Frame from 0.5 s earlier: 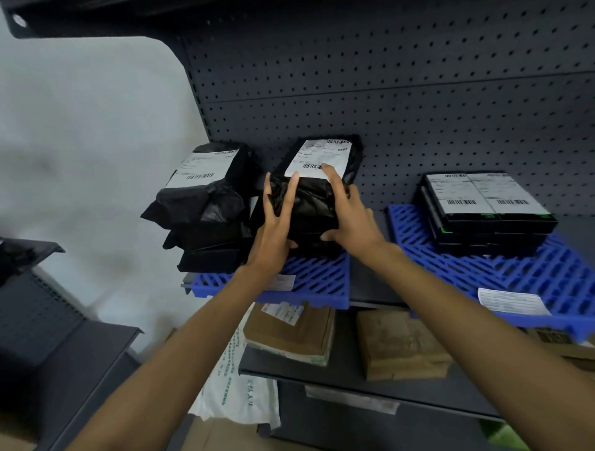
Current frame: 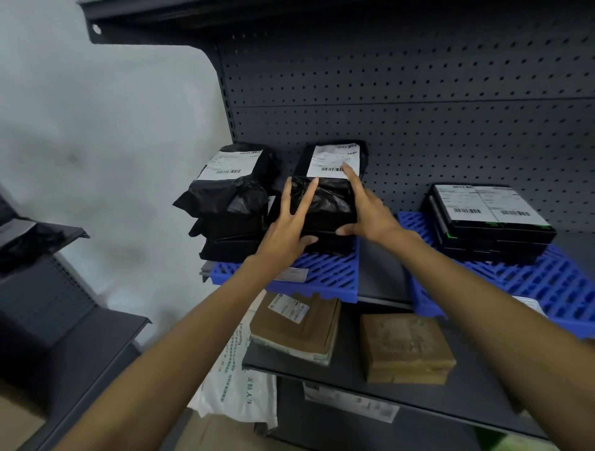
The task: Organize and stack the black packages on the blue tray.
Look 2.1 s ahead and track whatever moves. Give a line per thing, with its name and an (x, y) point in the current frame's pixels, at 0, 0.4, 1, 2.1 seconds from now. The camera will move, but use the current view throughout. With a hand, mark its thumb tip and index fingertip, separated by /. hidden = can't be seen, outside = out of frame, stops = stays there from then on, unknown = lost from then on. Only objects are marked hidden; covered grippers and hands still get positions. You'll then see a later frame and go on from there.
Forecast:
stack of black plastic packages with white label: (229, 195) (229, 195) (240, 197) (269, 193)
left hand: (317, 238)/(317, 179) (278, 189)/(260, 144) (233, 247)/(226, 192) (258, 239)/(253, 178)
right hand: (337, 233)/(345, 164) (281, 183)/(283, 138) (238, 185)/(226, 168) (284, 184)/(269, 162)

